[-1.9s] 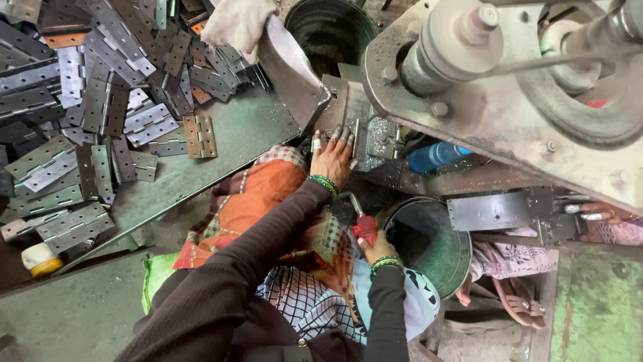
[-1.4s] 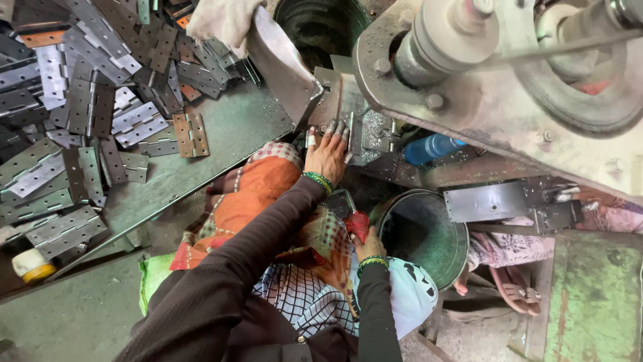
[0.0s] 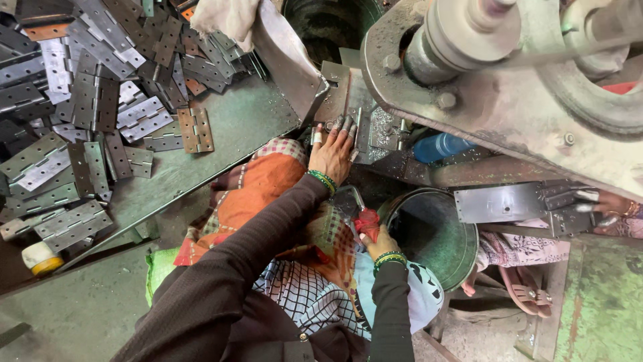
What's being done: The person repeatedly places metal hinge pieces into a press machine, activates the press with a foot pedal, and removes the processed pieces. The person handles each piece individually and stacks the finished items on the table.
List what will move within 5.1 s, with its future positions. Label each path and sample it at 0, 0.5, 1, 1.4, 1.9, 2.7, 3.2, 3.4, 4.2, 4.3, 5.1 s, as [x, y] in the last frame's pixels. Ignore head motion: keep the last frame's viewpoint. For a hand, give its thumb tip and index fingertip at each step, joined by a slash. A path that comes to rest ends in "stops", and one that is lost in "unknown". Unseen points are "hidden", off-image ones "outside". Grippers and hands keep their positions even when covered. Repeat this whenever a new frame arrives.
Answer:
small stack of steel hinges: [344, 131] [343, 128] [342, 129] [343, 125] [342, 124] [343, 117] [345, 113] [343, 120] [343, 138] stops

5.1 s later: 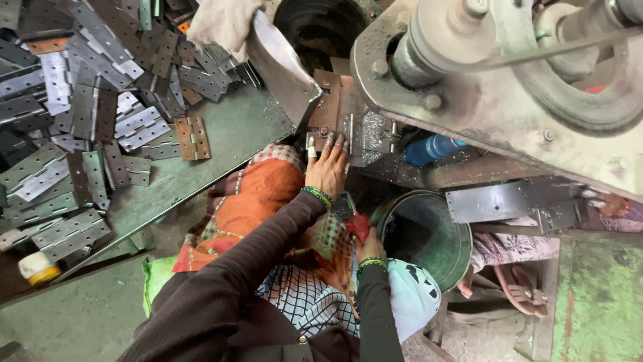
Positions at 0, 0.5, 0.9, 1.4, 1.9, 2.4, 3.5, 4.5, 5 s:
small stack of steel hinges: [336, 143] [334, 143] [335, 140] [339, 134] [338, 134] [336, 132] [337, 122] stops
left hand: [344, 166]/[345, 143] [342, 168]/[342, 142] [344, 168]/[343, 142] [349, 163]/[347, 139] [347, 164]/[343, 136] [346, 160]/[345, 135] [348, 146]/[346, 121] [346, 151]/[343, 128] [344, 156]/[343, 130]

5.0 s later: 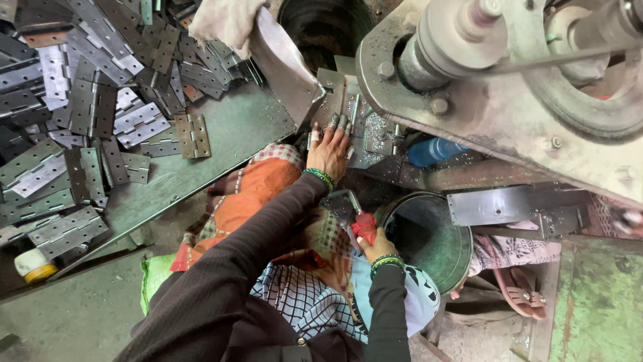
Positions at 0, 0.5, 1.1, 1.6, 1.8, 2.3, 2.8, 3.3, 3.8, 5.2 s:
small stack of steel hinges: [340, 121] [342, 117] [342, 113] [343, 105] stops
left hand: [346, 156]/[346, 130] [343, 148]/[347, 126] [350, 145]/[349, 123] [356, 133]/[351, 115] [356, 134]/[352, 112] [353, 136]/[350, 113] [352, 138]/[348, 118] [351, 138]/[351, 113] [351, 142]/[350, 117] [346, 148]/[348, 123]

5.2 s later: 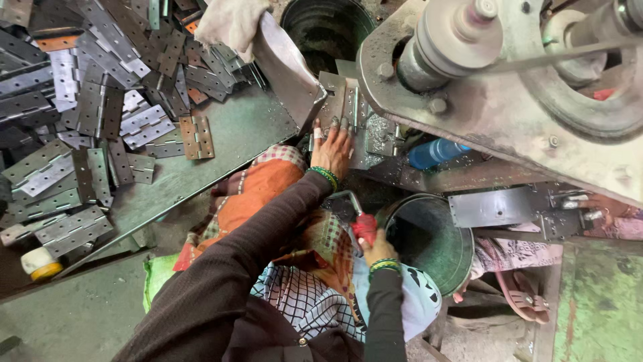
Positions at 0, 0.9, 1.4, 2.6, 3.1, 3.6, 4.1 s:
left hand: [348, 152]/[350, 127] [347, 147]/[351, 131] [343, 145]/[347, 124] [208, 136]/[204, 117] [209, 135]/[197, 116] [202, 133]/[200, 114] [216, 146]/[204, 128]

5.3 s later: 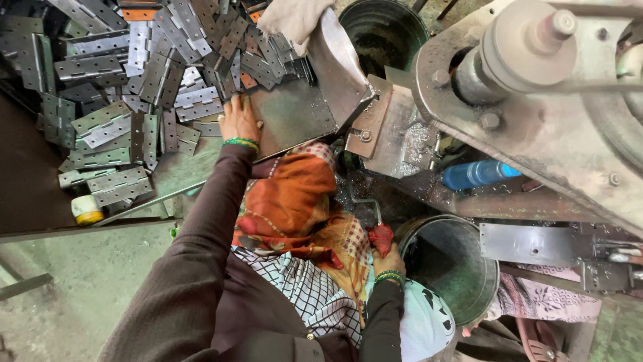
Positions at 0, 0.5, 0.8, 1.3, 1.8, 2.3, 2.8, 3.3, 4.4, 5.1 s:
shiny silver hinge: [198, 104] [230, 116] [243, 123] [265, 134] [274, 138] [248, 141] [252, 142] [267, 137] [376, 154] [379, 148]
left hand: [264, 120]/[245, 86] [264, 126]/[248, 105] [254, 128]/[239, 117] [280, 144]/[265, 138] [284, 145]/[277, 138] [258, 148]/[250, 136] [261, 149]/[254, 136] [274, 141]/[268, 131] [384, 181]/[384, 153] [384, 165]/[387, 149]

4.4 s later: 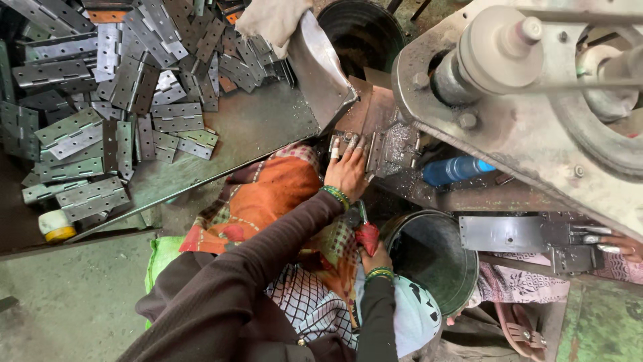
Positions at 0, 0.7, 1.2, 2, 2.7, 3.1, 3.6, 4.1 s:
crank handle with red grip: [368, 237] [371, 238] [366, 237] [377, 234] [377, 232] [370, 230] [372, 233] [383, 226]
shiny silver hinge: [357, 153] [359, 147] [358, 144] [360, 144] [358, 143] [362, 130] [363, 135] [365, 139]
left hand: [364, 180]/[364, 151] [364, 164]/[366, 147] [364, 159]/[369, 138] [366, 159]/[371, 140] [364, 158]/[369, 140] [367, 144]/[371, 133] [369, 149]/[372, 138] [371, 152]/[375, 139]
right hand: [361, 246]/[376, 240] [362, 248]/[382, 236] [358, 243]/[379, 238] [368, 246]/[389, 237] [371, 245]/[389, 240] [363, 238]/[382, 235] [368, 242]/[387, 235] [380, 237]/[398, 230]

